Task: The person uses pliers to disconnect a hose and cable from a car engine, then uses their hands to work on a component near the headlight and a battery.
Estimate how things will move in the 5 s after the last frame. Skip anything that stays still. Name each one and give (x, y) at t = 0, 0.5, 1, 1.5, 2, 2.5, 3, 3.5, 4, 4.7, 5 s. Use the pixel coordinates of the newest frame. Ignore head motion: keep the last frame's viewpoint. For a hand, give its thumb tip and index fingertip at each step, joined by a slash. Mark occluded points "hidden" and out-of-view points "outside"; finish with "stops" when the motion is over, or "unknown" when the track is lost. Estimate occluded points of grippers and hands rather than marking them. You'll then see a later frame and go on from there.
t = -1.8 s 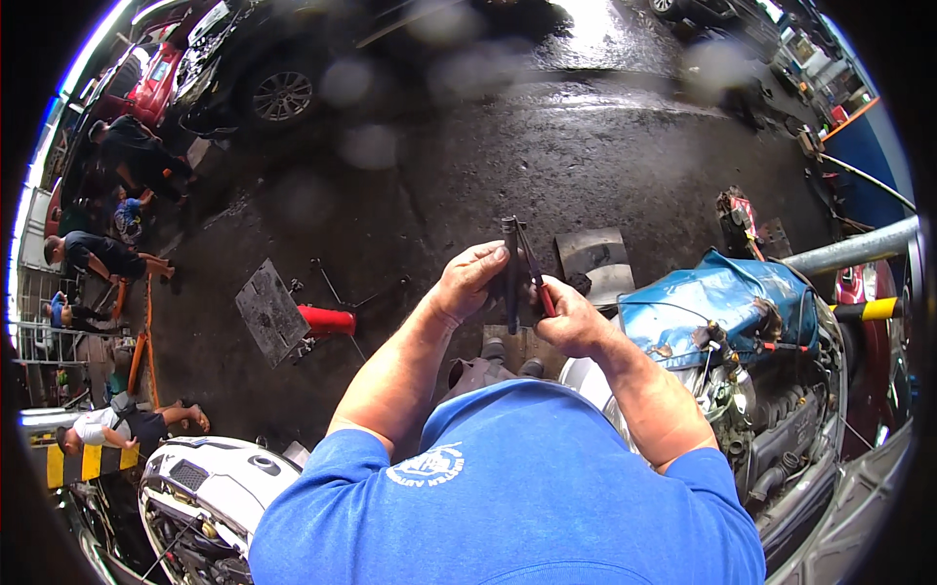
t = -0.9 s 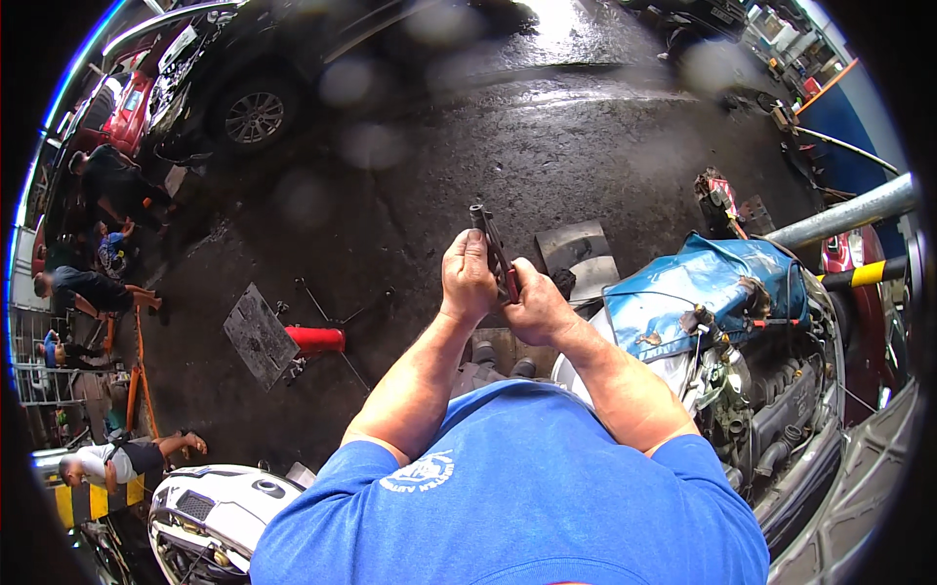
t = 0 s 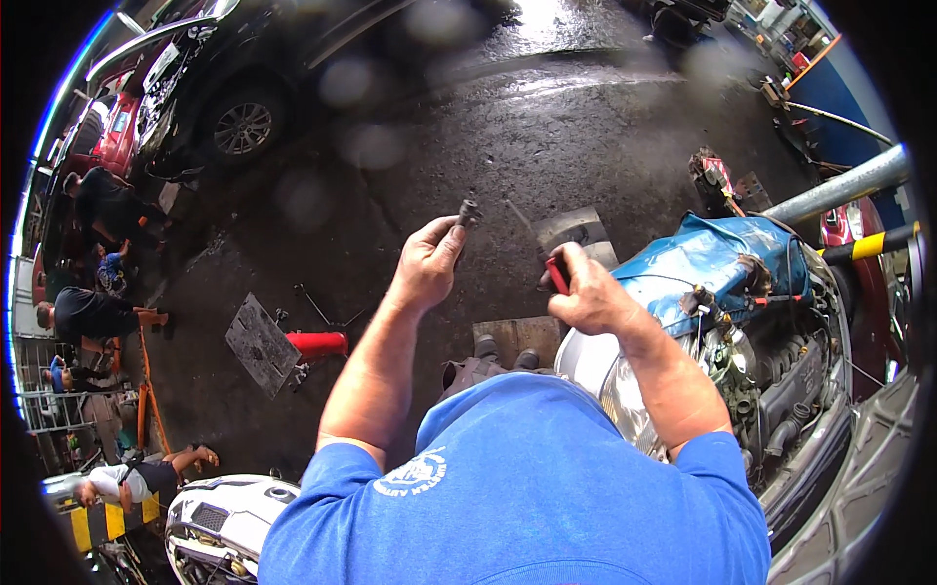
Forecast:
short black rubber hose with clamp: (464, 221) (485, 244) (508, 262) (503, 291) (515, 332) (504, 299) (504, 314) (503, 292) (504, 306) (502, 308) (502, 300)
red-handled long-nose pliers: (548, 259) (586, 263) (588, 272) (588, 302) (584, 308) (574, 325) (577, 291) (582, 301) (576, 285) (569, 325) (574, 275)
left hand: (462, 227)/(471, 221) (486, 250)/(494, 236) (497, 267)/(511, 250) (489, 300)/(483, 294) (508, 334)/(491, 346) (486, 310)/(483, 290) (497, 315)/(474, 348) (491, 301)/(469, 296) (498, 301)/(475, 337) (491, 309)/(470, 304) (500, 289)/(473, 330)
right hand: (562, 293)/(555, 257) (608, 283)/(616, 273) (613, 292)/(614, 279) (620, 323)/(603, 301) (615, 298)/(611, 282) (616, 346)/(589, 338) (613, 281)/(605, 264) (620, 316)/(599, 302) (610, 278)/(601, 261) (610, 338)/(584, 330) (603, 270)/(592, 245)

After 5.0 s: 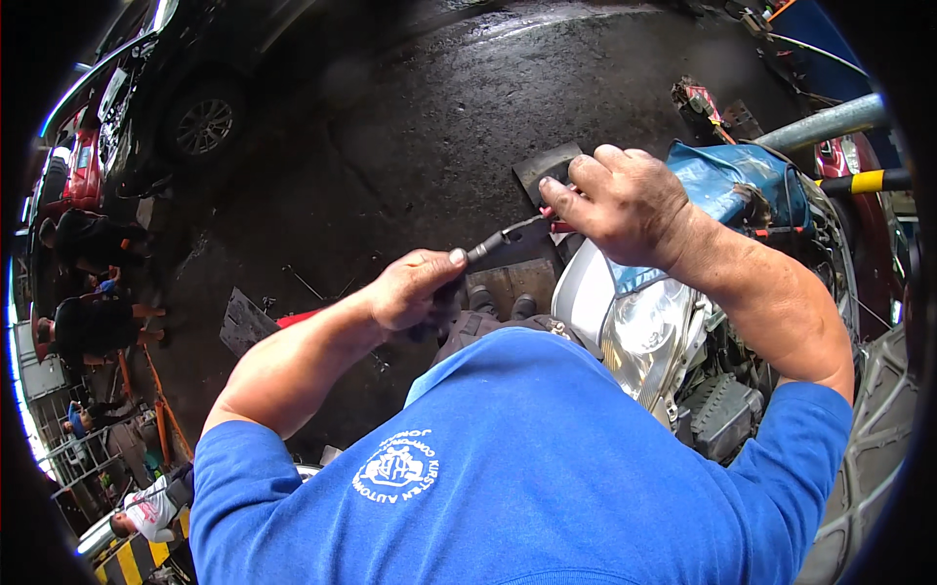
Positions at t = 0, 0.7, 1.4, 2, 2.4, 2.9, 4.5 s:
short black rubber hose with clamp: (467, 260) (467, 254) (521, 187) (451, 178) (443, 149) (349, 187) (212, 188)
red-handled long-nose pliers: (543, 224) (537, 268) (633, 269) (686, 295) (689, 305) hidden hidden
left hand: (463, 250)/(440, 297) (456, 256)/(435, 253) (516, 195)/(503, 206) (462, 191)/(452, 187) (443, 158)/(440, 157) (351, 188)/(348, 195) (211, 187)/(214, 189)
right hand: (577, 215)/(561, 188) (573, 289)/(549, 279) (636, 292)/(645, 280) (680, 309)/(696, 310) (684, 309)/(706, 315) (720, 225)/(739, 232) (217, 181)/(209, 187)

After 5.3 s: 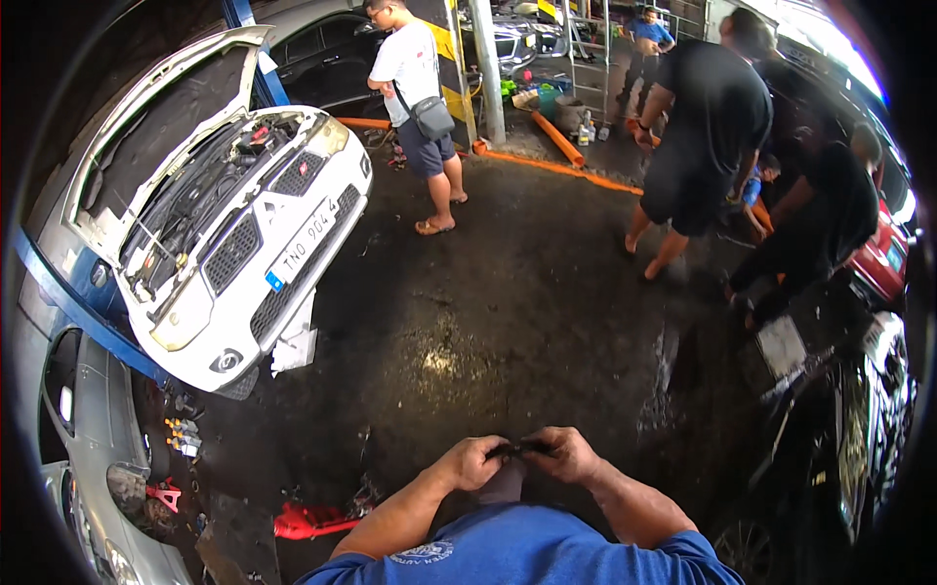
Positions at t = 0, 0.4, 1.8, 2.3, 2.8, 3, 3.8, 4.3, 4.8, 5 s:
short black rubber hose with clamp: (509, 448) (557, 281) (592, 104) (609, 93) (638, 89) (644, 89) (609, 84) (592, 82) (595, 62) (590, 56)
left hand: (504, 457)/(511, 445) (547, 280)/(550, 273) (590, 100)/(592, 100) (609, 92)/(609, 96) (637, 87)/(637, 90) (642, 88)/(641, 91) (600, 101)/(599, 105) (594, 80)/(592, 83) (596, 61)/(594, 63) (593, 54)/(590, 58)
right hand: (528, 452)/(523, 441) (564, 286)/(564, 289) (596, 107)/(594, 114) (621, 89)/(622, 89) (652, 118)/(657, 123) (654, 115)/(660, 121) (671, 109)/(674, 112) (629, 76)/(632, 79) (618, 72)/(620, 74) (609, 66)/(611, 69)

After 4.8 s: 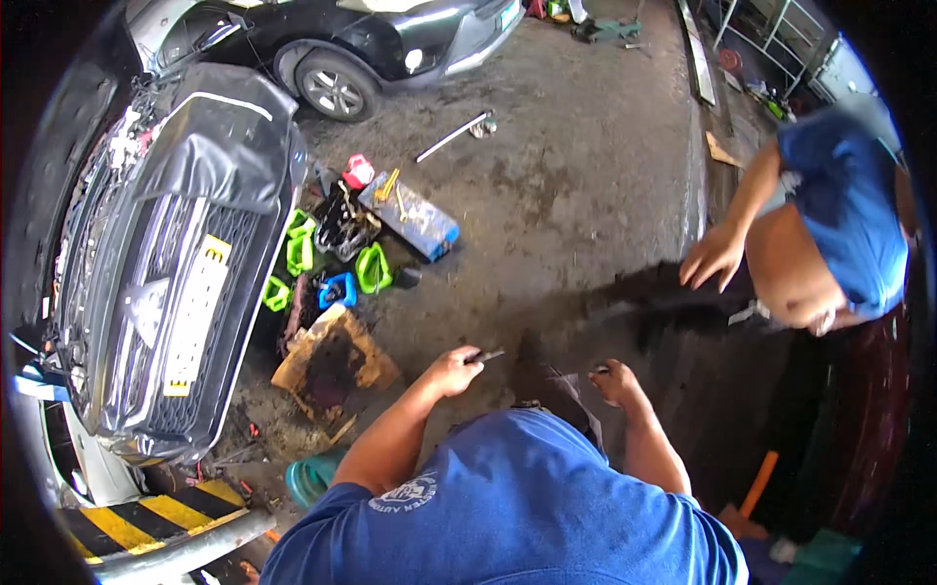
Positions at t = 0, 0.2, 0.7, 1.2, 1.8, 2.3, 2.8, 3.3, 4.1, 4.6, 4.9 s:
short black rubber hose with clamp: (480, 357) (481, 284) (518, 123) (631, 72) (693, 68) (760, 77) (793, 99) (812, 117) (827, 143) (833, 159) (850, 170)
left hand: (485, 363)/(481, 350) (492, 286)/(481, 281) (525, 121)/(521, 124) (637, 74)/(634, 76) (695, 69)/(694, 70) (761, 79)/(761, 80) (795, 101)/(793, 103) (812, 115)/(812, 120) (827, 141)/(826, 145) (832, 156)/(833, 160) (850, 170)/(852, 175)
right hand: (594, 373)/(603, 368) (580, 292)/(591, 287) (620, 214)/(618, 211) (675, 213)/(682, 229) (732, 145)/(734, 156) (758, 160)/(759, 171) (808, 158)/(807, 167) (800, 170)/(797, 173) (814, 187)/(811, 186) (821, 195)/(816, 195) (826, 199)/(821, 199)

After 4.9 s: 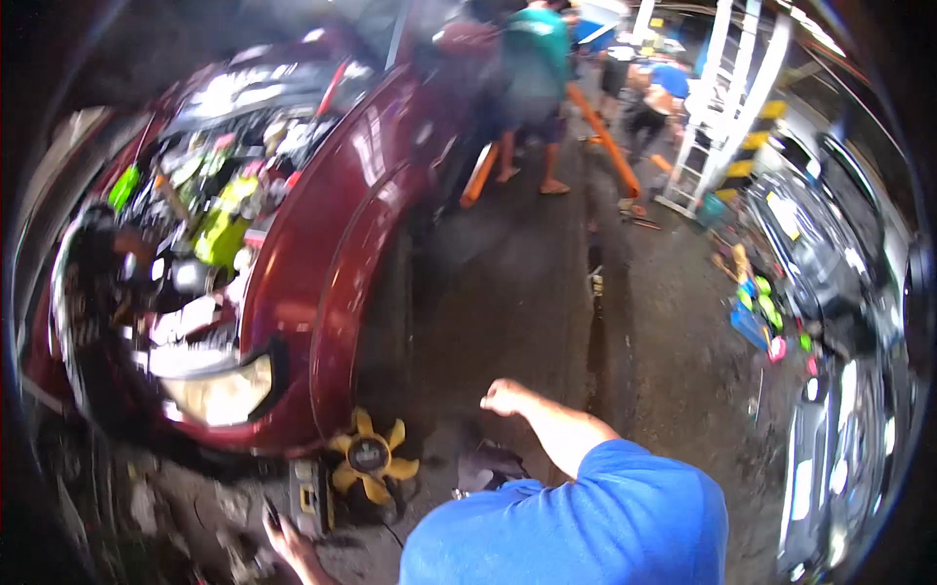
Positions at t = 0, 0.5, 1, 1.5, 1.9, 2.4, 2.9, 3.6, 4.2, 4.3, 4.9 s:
short black rubber hose with clamp: (272, 516) (220, 379) (174, 304) (177, 303) (210, 400) (282, 517) outside outside outside (147, 568) (91, 477)
left hand: (278, 517)/(264, 505) (225, 374)/(210, 366) (179, 304)/(170, 297) (188, 300)/(179, 293) (182, 282)/(176, 274) (288, 515)/(282, 516) outside outside outside (147, 571)/(151, 569) (89, 475)/(92, 474)
right hand: (479, 402)/(490, 402) (502, 292)/(505, 292) (379, 195)/(372, 186) (222, 150)/(214, 149) (257, 204)/(239, 208) (268, 416)/(251, 418) (325, 519)/(318, 505) (234, 524)/(240, 515) (138, 486)/(143, 475) (129, 474)/(132, 464) (107, 426)/(113, 421)

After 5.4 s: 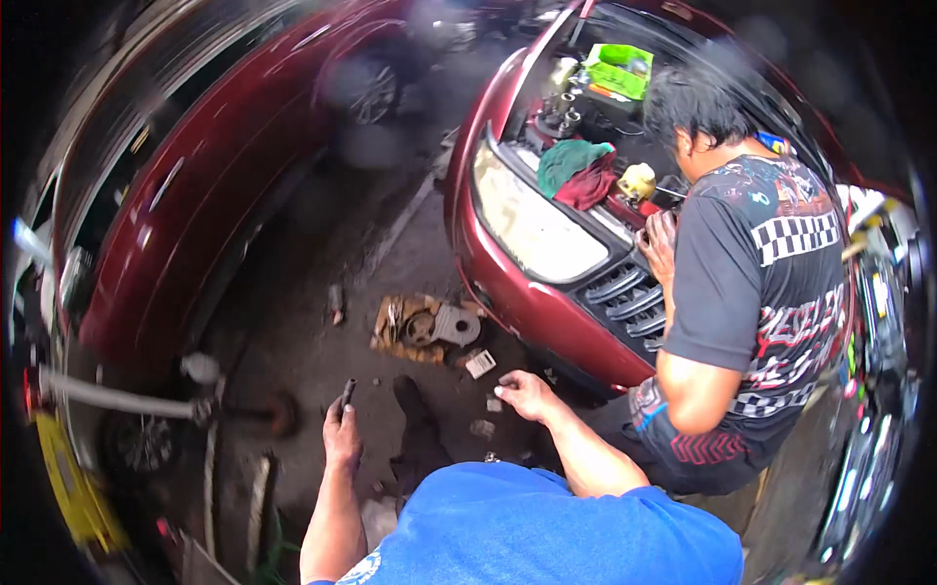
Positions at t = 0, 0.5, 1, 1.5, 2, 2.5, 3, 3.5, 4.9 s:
short black rubber hose with clamp: (346, 398) (427, 130) (507, 62) (568, 34) (592, 38) (585, 37) (581, 40) (583, 43) (469, 126)
small yellow cap: hidden hidden hidden hidden (714, 97) (714, 97) (742, 135) (745, 138) (523, 120)
left hand: (350, 406)/(345, 395) (427, 139)/(420, 129) (505, 67)/(502, 55) (568, 40)/(571, 27) (590, 42)/(594, 31) (583, 39)/(587, 32) (580, 41)/(583, 38) (580, 45)/(583, 39) (461, 127)/(469, 123)
right hand: (496, 388)/(502, 381) (491, 295)/(502, 287) (505, 278)/(514, 274) (540, 167)/(559, 157) (609, 71)/(622, 76) (728, 141)/(736, 155) (751, 157)/(764, 169) (756, 159)/(767, 170) (529, 163)/(540, 161)

